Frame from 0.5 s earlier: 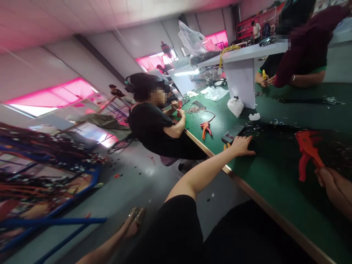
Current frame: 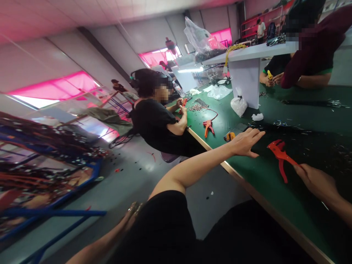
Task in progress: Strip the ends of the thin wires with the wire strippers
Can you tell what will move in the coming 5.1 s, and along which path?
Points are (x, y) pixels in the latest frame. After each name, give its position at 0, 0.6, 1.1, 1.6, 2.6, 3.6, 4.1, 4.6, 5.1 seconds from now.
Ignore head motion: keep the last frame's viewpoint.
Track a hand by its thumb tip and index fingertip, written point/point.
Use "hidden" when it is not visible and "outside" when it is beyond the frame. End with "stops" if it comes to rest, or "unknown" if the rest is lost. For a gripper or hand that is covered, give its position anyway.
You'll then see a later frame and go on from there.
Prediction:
orange and red wire stripper: (281, 155) (272, 149) stops
blue and yellow wire stripper: (231, 136) (276, 131) (326, 141) (308, 143) (299, 135) (314, 153) stops
left hand: (258, 156)/(264, 134) (284, 169)/(333, 165) (296, 165)/(317, 159) (312, 158)/(319, 163) (301, 162)/(310, 151) (299, 173)/(316, 172) (299, 174)/(316, 172) (300, 173)/(312, 172) (303, 173)/(306, 173)
right hand: (292, 167)/(297, 176) (313, 163)/(298, 174) (335, 173)/(322, 179) (309, 178)/(301, 189) (320, 175)/(314, 168) outside outside outside outside

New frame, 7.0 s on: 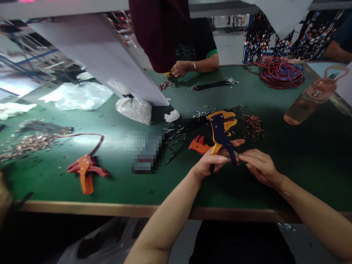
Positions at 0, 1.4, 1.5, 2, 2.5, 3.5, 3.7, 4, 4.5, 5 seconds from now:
thin black wire: (264, 177) hidden hidden (279, 162) (286, 154) stops
right hand: (248, 163)/(237, 157) (257, 137)/(258, 141) (250, 146)/(251, 141) (259, 150)/(250, 147) (268, 145)/(257, 144) (269, 148)/(259, 148) (268, 150)/(258, 149) (268, 151)/(258, 151) (266, 150)/(257, 150) (266, 148)/(256, 148)

